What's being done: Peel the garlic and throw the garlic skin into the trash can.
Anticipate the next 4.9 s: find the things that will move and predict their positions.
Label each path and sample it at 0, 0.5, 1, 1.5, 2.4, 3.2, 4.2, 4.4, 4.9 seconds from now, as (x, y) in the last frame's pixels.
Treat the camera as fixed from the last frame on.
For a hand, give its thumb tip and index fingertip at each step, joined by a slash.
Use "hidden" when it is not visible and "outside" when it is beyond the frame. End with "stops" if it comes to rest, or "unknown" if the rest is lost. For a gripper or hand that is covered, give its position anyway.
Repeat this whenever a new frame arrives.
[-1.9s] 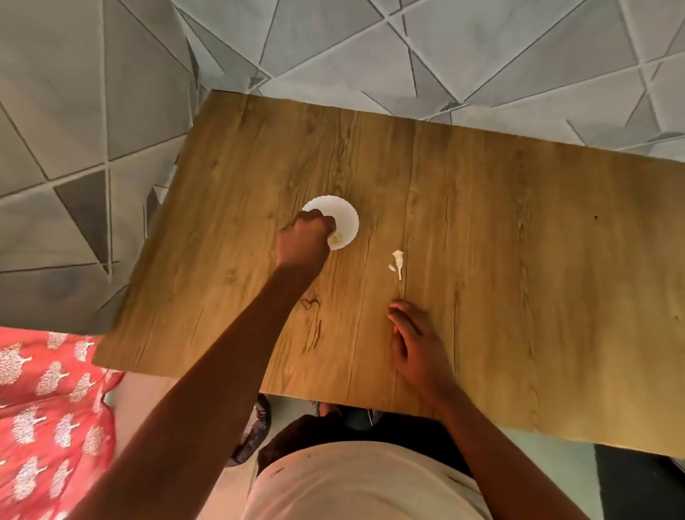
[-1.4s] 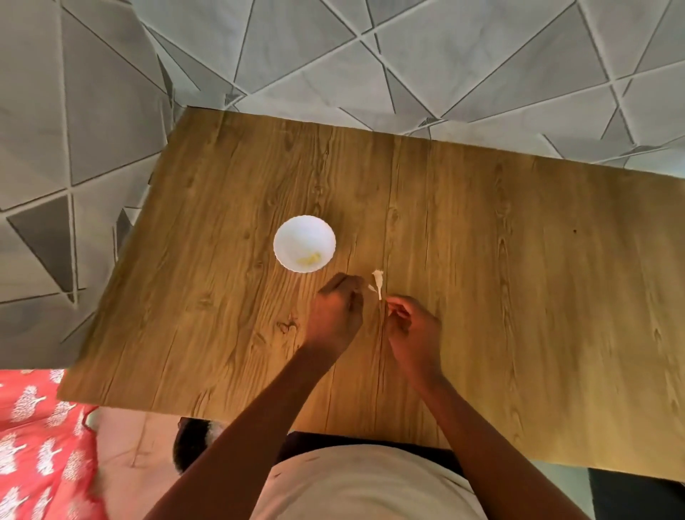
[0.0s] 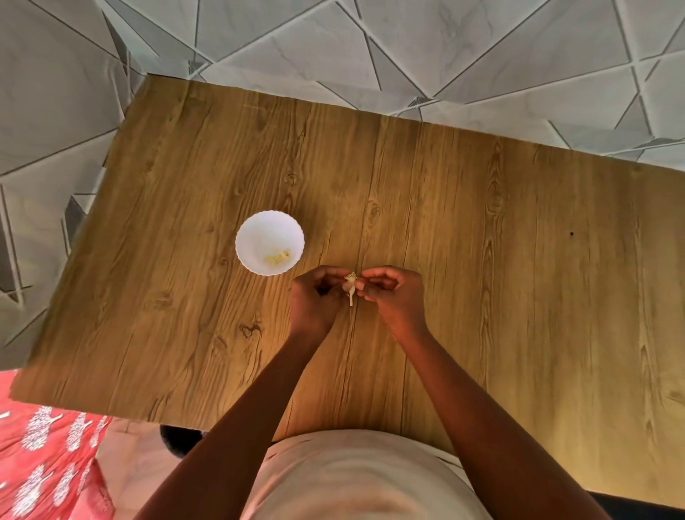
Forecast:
small garlic clove: hidden hidden hidden (362, 285) (352, 326) (350, 318) stops
left hand: (348, 286)/(346, 274) (347, 288)/(346, 273) (351, 289)/(347, 273) (345, 285)/(342, 268) (339, 326)/(351, 317) (342, 322)/(345, 313) stops
right hand: (359, 285)/(363, 275) (352, 288)/(362, 278) (353, 286)/(360, 275) (363, 287)/(360, 276) (354, 326)/(370, 317) (357, 327)/(353, 322) (354, 340)/(362, 319) (364, 327)/(363, 314) (361, 320)/(361, 309)

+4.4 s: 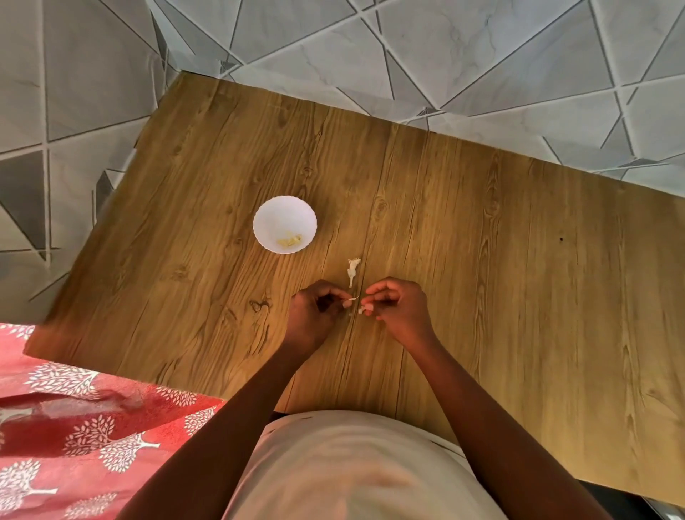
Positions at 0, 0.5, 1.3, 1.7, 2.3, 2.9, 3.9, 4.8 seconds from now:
left hand: (346, 304)/(348, 297) (347, 304)/(348, 296) (347, 305)/(349, 299) (347, 306)/(351, 300) (347, 305)/(350, 298) (354, 307)/(357, 302) (343, 301)/(348, 298) (335, 292)/(338, 295)
right hand: (367, 308)/(367, 295) (365, 300)/(366, 290) (367, 300)/(364, 302) (373, 309)/(373, 310) (377, 303)/(380, 298) (364, 310)/(362, 314) (353, 300)/(351, 307) (362, 318)/(368, 314)

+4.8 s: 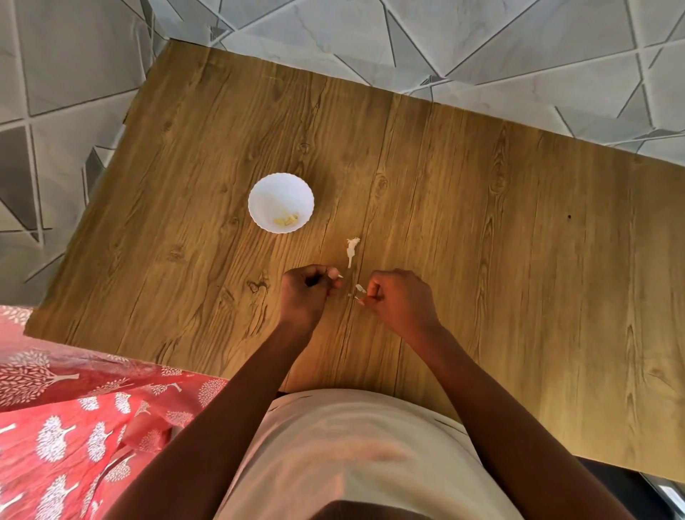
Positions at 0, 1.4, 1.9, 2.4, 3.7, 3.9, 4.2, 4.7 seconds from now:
small garlic clove: (339, 277) (347, 275) (349, 284) (353, 286) (351, 282) stops
left hand: (333, 272)/(337, 276) (338, 271)/(344, 280) (340, 285)/(346, 281) (348, 286)/(349, 284) (347, 281)/(349, 282) (345, 280)/(351, 284) (345, 281)/(354, 284) (354, 285)/(353, 281)
right hand: (361, 298)/(367, 295) (361, 289)/(359, 279) (357, 288)/(353, 284) (362, 290)/(357, 290) (357, 286)/(353, 277) (359, 283)/(354, 273) (359, 279)/(356, 269) (361, 279)/(361, 271)

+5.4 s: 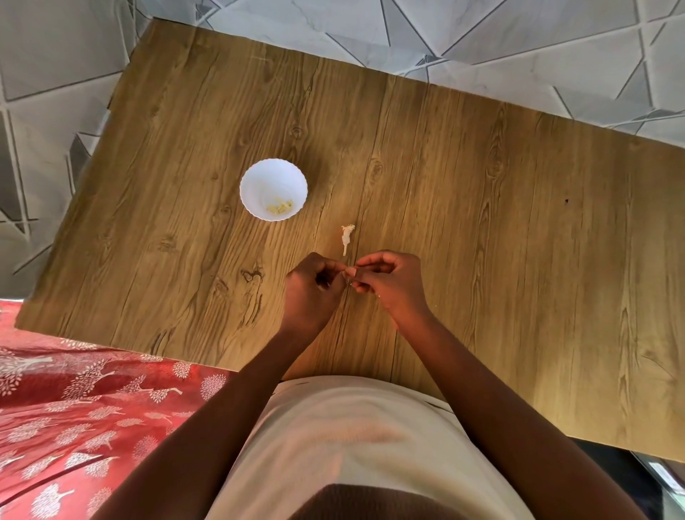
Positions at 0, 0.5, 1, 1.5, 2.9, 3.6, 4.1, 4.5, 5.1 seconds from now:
small garlic clove: (347, 270) (347, 275) (330, 272) (304, 273) (310, 270) stops
left hand: (345, 275)/(347, 270) (343, 276)/(345, 269) (311, 293)/(307, 292) (300, 307)/(305, 298) (303, 294)/(299, 285) (295, 275)/(297, 271) (293, 271)/(290, 271) (299, 301)/(301, 294) (310, 307)/(321, 292)
right hand: (351, 271)/(358, 265) (350, 275)/(355, 265) (333, 272)/(335, 260) (320, 269)/(309, 261) (333, 298)/(327, 284) (320, 275)/(311, 270) (315, 272)/(309, 266) (313, 268)/(304, 266) (349, 306)/(339, 281)

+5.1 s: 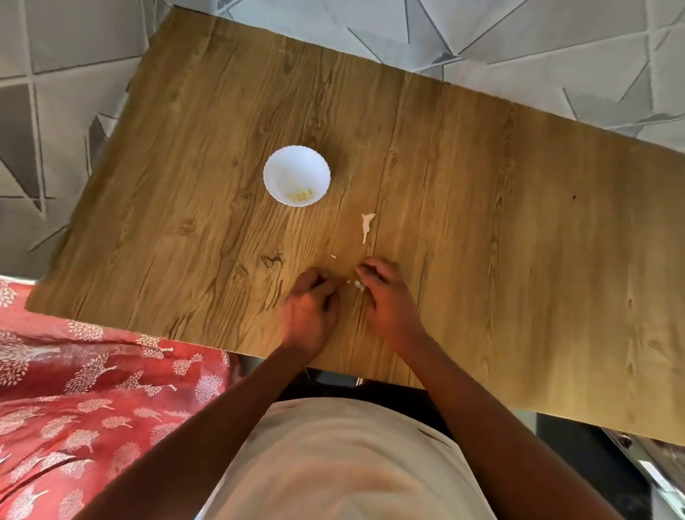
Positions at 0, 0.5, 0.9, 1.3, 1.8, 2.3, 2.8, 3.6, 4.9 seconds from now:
papery garlic skin: (359, 285) (358, 290) (349, 287) (345, 285) (339, 284) hidden hidden hidden (330, 312)
left hand: (331, 293)/(341, 279) (338, 319)/(345, 293) (337, 314)/(339, 288) (326, 319)/(337, 287) (327, 325)/(336, 287) (317, 316)/(319, 293) (322, 314)/(320, 293) (315, 316)/(318, 297) (329, 271)/(369, 266)
right hand: (369, 293)/(359, 269) (371, 298)/(356, 281) (364, 295)/(345, 277) (341, 298)/(335, 279) (350, 291)/(343, 288) (352, 321)/(335, 293) (350, 318)/(341, 288) (354, 327)/(350, 317) (339, 306)/(329, 298)

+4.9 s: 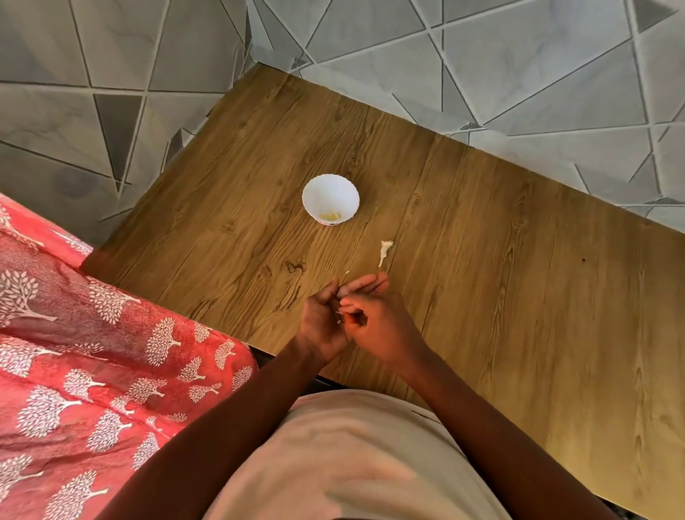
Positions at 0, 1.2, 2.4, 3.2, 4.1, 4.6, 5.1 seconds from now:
papery garlic skin: (339, 317) (349, 306) (313, 312) (311, 315) (308, 316) (316, 318) (324, 317)
left hand: (344, 281)/(381, 283) (354, 276)/(387, 284) (319, 280)/(352, 275) (316, 281)/(350, 281) (313, 283)/(347, 283) (318, 284)/(354, 282) (328, 286)/(364, 286)
right hand: (348, 312)/(340, 302) (361, 311)/(353, 286) (386, 312)/(382, 295) (376, 314)/(369, 300) (356, 320)/(350, 312) (347, 302)/(340, 293) (333, 312)/(337, 299)

